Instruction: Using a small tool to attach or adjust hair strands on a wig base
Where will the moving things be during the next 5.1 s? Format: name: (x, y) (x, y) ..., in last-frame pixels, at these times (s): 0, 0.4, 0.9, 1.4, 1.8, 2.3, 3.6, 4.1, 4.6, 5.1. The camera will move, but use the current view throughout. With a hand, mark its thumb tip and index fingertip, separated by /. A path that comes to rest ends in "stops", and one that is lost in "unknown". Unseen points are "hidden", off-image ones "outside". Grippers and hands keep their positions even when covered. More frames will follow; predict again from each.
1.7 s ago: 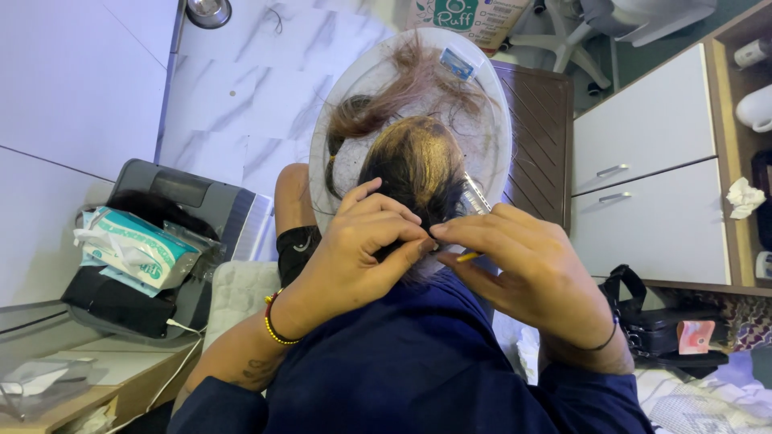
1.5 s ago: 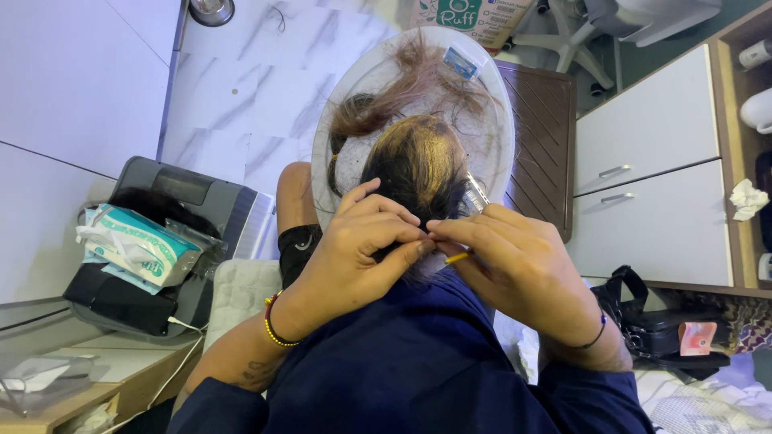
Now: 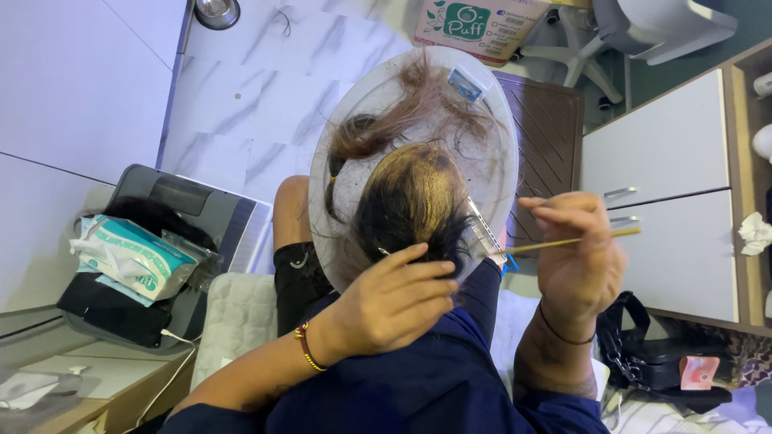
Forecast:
thin gold hair hook tool: (564, 242) (539, 212) (514, 222) (491, 231) (488, 229) (486, 229) (474, 217) (484, 215) (489, 226) (498, 197)
left hand: (451, 308)/(455, 305) (430, 285)/(434, 286) (426, 276)/(429, 270) (426, 265)/(422, 263) (427, 267)/(423, 265) (427, 268)/(422, 266) (396, 229)/(397, 231) (410, 226)/(408, 229) stops
right hand: (603, 234)/(539, 214) (577, 212)/(539, 210) (520, 229)/(516, 221) (502, 231)/(498, 228) (496, 232)/(507, 227) (495, 230)/(505, 226) (476, 218)/(488, 208) (488, 215)/(500, 208) (496, 223)/(503, 220) (503, 195)/(516, 194)

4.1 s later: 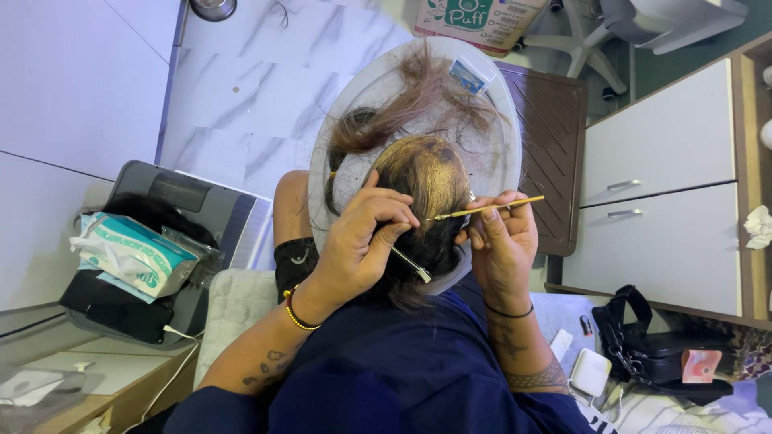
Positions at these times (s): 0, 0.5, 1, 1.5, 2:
thin gold hair hook tool: (485, 209) (489, 220) (499, 190) (514, 203) (486, 217)
left hand: (409, 221)/(407, 224) (411, 222)/(409, 224) (408, 222)/(406, 224) (423, 261)/(421, 259) (421, 260)/(418, 259)
right hand: (489, 209)/(501, 202) (496, 217)/(504, 214) (504, 189)/(517, 187) (520, 199)/(522, 198) (492, 219)/(507, 212)

